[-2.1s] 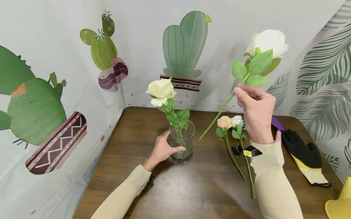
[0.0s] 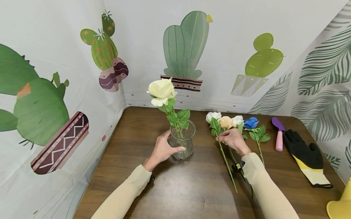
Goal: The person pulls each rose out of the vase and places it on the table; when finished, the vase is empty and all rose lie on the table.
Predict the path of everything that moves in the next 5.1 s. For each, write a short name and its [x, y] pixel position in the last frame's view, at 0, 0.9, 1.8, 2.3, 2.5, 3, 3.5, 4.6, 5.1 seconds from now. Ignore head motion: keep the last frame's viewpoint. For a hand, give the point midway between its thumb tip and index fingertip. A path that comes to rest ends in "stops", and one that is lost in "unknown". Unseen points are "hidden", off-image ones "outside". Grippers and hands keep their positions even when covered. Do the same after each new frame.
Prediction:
white rose: [218, 135] [216, 138] [214, 136] [210, 133] stops
large pale yellow rose: [171, 112] [171, 112] [171, 112] [171, 112] [171, 112] [171, 112] [171, 112] [171, 110] [173, 105]
right hand: [218, 139] [218, 143] [217, 141] [215, 128] [212, 124] [195, 116] [178, 108] [169, 107] [172, 102]

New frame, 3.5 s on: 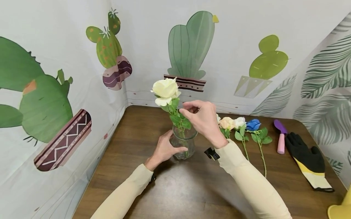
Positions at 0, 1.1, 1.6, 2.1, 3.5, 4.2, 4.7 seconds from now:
large pale yellow rose: [173, 111] [174, 110] [176, 104] [181, 97] [231, 73] [234, 95] [220, 120]
right hand: [182, 108] [173, 107] [176, 101] [184, 93] [235, 64] [236, 86] [221, 108]

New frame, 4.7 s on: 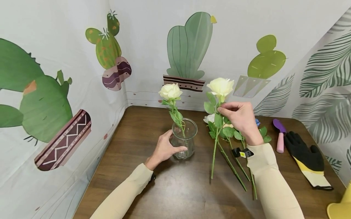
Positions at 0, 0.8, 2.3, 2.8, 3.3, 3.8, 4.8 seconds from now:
large pale yellow rose: [218, 119] [213, 133] [206, 140] [206, 145] stops
right hand: [220, 108] [211, 125] [205, 134] [206, 131] [205, 121] [192, 117] [178, 115]

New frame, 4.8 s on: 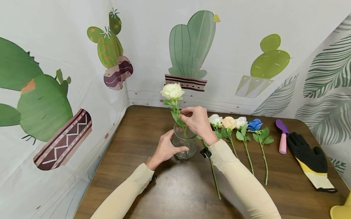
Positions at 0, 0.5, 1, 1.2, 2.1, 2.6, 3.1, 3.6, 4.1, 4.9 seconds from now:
ruffled pale yellow rose: [177, 113] [177, 114] [182, 111] [185, 108] [212, 87] [233, 83] [217, 108] [207, 126] [202, 134] [200, 140]
right hand: [180, 115] [181, 114] [185, 111] [187, 108] [212, 87] [235, 84] [218, 107] [209, 121] [203, 130] [201, 137]

